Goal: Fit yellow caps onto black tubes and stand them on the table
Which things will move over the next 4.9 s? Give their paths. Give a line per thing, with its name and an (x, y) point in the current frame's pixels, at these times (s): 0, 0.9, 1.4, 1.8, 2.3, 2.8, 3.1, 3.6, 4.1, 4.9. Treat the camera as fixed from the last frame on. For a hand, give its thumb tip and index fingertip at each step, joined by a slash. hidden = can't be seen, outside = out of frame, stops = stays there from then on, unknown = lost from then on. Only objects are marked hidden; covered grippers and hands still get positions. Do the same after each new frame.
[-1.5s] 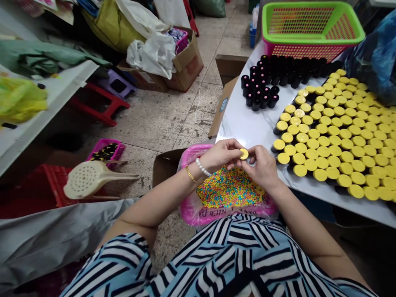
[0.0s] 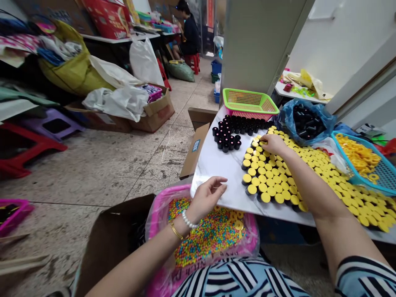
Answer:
bunch of black tubes: (226, 137) (226, 137) (226, 137) (226, 137) (224, 136) (229, 137) (230, 137) (230, 139) (228, 142) (219, 166)
left hand: (226, 186)/(226, 182) (255, 154)/(248, 149) (256, 137)/(252, 136) (251, 144)/(252, 140) (207, 121)/(212, 125) (218, 125)/(216, 124) (219, 126)/(217, 125) (219, 126)/(218, 124) (226, 138)/(222, 135) (214, 148)/(217, 149)
right hand: (264, 144)/(261, 140) (245, 141)/(249, 140) (237, 239)/(227, 212) (230, 215)/(224, 197) (228, 124)/(229, 123) (227, 124)/(234, 124) (229, 124)/(239, 124) (226, 125)/(234, 125) (224, 131)/(231, 133) (215, 145)/(218, 148)

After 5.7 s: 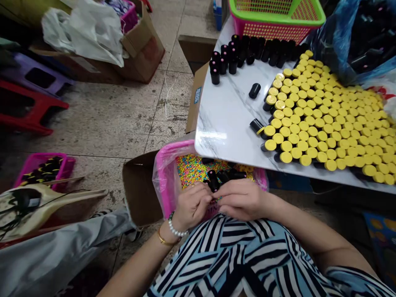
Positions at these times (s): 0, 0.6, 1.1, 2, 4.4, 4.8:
bunch of black tubes: (234, 54) (234, 54) (234, 54) (234, 54) (228, 65) (226, 87)
black tube with yellow cap: (258, 128) (258, 128) (260, 106) hidden hidden hidden
black tube: (254, 91) (254, 91) (254, 91) (240, 84) hidden hidden
left hand: (210, 195)/(218, 196) (247, 134)/(253, 126) (259, 114)/(263, 105) (239, 92)/(245, 80) (231, 15)/(236, 47) (222, 40)/(231, 62)
right hand: (224, 210)/(221, 208) (242, 183)/(233, 176) (246, 192)/(237, 186) (258, 157)/(241, 149) (231, 32)/(239, 44) (225, 50)/(233, 64)

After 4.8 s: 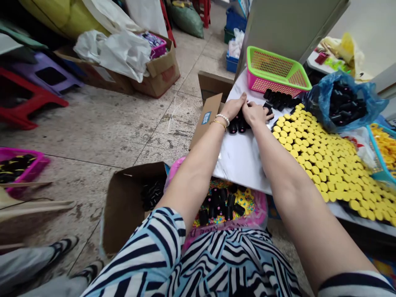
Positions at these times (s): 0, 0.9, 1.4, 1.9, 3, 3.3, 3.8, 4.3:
bunch of black tubes: (240, 122) (233, 146) (211, 220) (217, 220) hidden hidden hidden hidden
pink basket of colourful beads: (218, 204) (218, 204) (218, 204) (226, 208) (218, 203) stops
black tube: hidden hidden hidden hidden (232, 218) (240, 211) (239, 209) (238, 207)
right hand: (245, 99)/(247, 107) (240, 123)/(240, 127) (220, 234)/(213, 219) (237, 225)/(242, 198) (256, 209)/(258, 208) (248, 215)/(250, 207) (250, 205)/(248, 197) (250, 202)/(249, 202)

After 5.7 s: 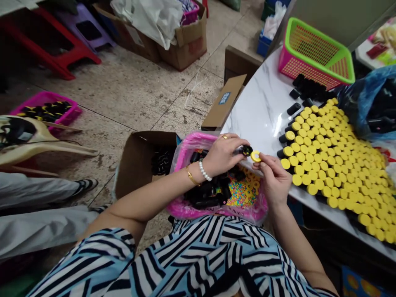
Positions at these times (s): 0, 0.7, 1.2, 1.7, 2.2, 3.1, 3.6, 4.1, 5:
black tube: (244, 150) (242, 149) (241, 150) (244, 149) (246, 150) (278, 144) stops
yellow cap: (256, 156) (250, 149) (249, 149) (248, 149) (250, 150) (282, 143) stops
yellow cap: hidden hidden hidden hidden hidden hidden hidden (254, 186) (256, 195)
left hand: (245, 154)/(249, 147) (244, 152)/(247, 144) (245, 151)/(247, 146) (248, 141)/(247, 148) (250, 155)/(254, 145) (266, 163)/(262, 162) (239, 182)/(239, 181) (238, 187)/(246, 187) (244, 192)/(252, 188)
right hand: (263, 163)/(261, 155) (249, 147)/(251, 145) (249, 145)/(251, 145) (249, 143)/(252, 145) (258, 149)/(255, 144) (256, 191)/(255, 188) (253, 190)/(251, 186) (261, 189)/(256, 186) (255, 197)/(254, 195)

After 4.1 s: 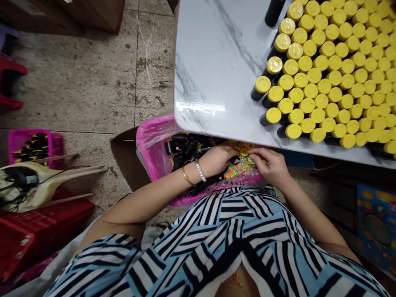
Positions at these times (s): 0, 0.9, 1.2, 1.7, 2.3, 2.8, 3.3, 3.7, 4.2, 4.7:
black tube: (233, 158) (237, 161) (232, 150) (235, 160) (235, 161) (235, 162) (236, 162) (221, 127) (221, 125) (223, 130)
yellow cap: (246, 154) (253, 162) (256, 161) (257, 163) (253, 167) (256, 168) (257, 165) (236, 133) (227, 121) (229, 125)
left hand: (231, 160)/(240, 156) (235, 165)/(244, 158) (232, 157)/(234, 154) (235, 165)/(244, 158) (236, 160)/(233, 160) (232, 164)/(237, 158) (233, 166)/(242, 160) (214, 129)/(216, 117) (212, 127)/(212, 116) (208, 113)/(212, 122)
right hand: (254, 156)/(249, 153) (249, 166)/(249, 164) (252, 164)/(253, 162) (254, 166)/(254, 157) (247, 167)/(249, 163) (251, 167)/(252, 163) (251, 167)/(252, 161) (226, 132)/(228, 124) (205, 117)/(210, 115) (203, 114)/(214, 115)

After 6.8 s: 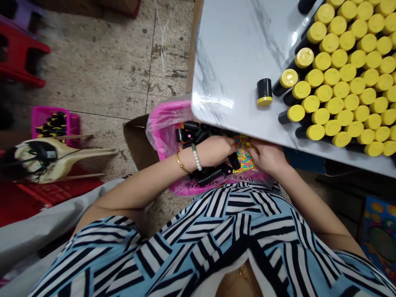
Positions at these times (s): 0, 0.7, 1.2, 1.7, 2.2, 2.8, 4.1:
black tube: hidden (244, 154) (245, 155) (247, 156) (251, 160) (239, 129) (239, 137)
yellow cap: hidden (261, 153) (261, 155) (263, 159) (262, 169) (246, 130) (243, 134)
right hand: (250, 148)/(250, 145) (260, 152)/(262, 153) (260, 155)/(263, 152) (261, 158)/(265, 155) (264, 166)/(267, 159) (247, 124)/(256, 125) (248, 129)/(257, 133)

